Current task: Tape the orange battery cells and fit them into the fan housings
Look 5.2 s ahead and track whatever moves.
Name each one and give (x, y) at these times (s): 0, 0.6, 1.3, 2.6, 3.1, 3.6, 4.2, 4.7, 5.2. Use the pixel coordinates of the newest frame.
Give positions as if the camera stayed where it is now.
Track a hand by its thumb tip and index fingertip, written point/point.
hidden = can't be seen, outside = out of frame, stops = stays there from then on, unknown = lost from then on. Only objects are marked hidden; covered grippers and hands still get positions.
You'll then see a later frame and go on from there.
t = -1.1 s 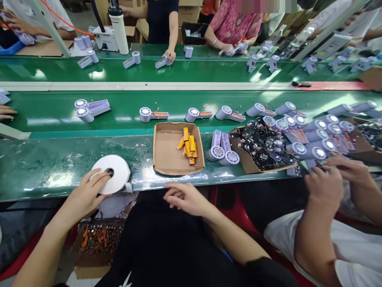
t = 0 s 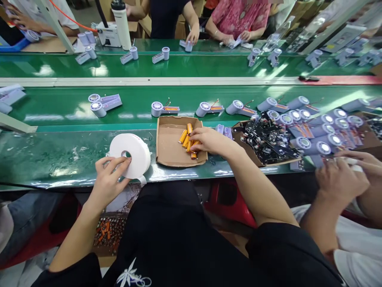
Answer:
white tape roll: (130, 155) (146, 158) (145, 155) (117, 159) stops
orange battery cell: (194, 145) (182, 149) (186, 147) (196, 139) (188, 127) (145, 111) (146, 117) (150, 112) (150, 112)
lavender fan housing: (105, 107) (105, 107) (105, 107) (133, 110) (139, 111) (140, 115) (139, 116) (144, 113) (144, 111)
left hand: (128, 170)/(132, 159) (142, 172)/(150, 161) (150, 170)/(154, 155) (130, 115)/(131, 113) (135, 117)/(135, 117) (141, 120)/(137, 119) (138, 108)/(140, 109) (141, 104)/(141, 103) (132, 142)/(133, 137)
right hand: (190, 147)/(188, 141) (178, 160)/(177, 143) (177, 150)/(177, 137) (186, 140)/(190, 129) (177, 128)/(180, 112) (143, 113)/(142, 106) (143, 118)/(142, 117) (149, 110)/(150, 112) (180, 139)/(179, 138)

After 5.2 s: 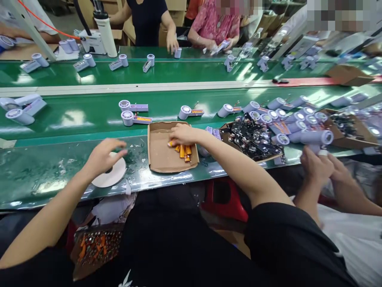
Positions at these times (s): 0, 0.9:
white tape roll: (109, 171) (72, 156)
orange battery cell: (173, 143) (160, 195)
left hand: (125, 151)/(125, 145) (100, 178)/(90, 159)
right hand: (173, 144)/(172, 144) (150, 210)/(143, 195)

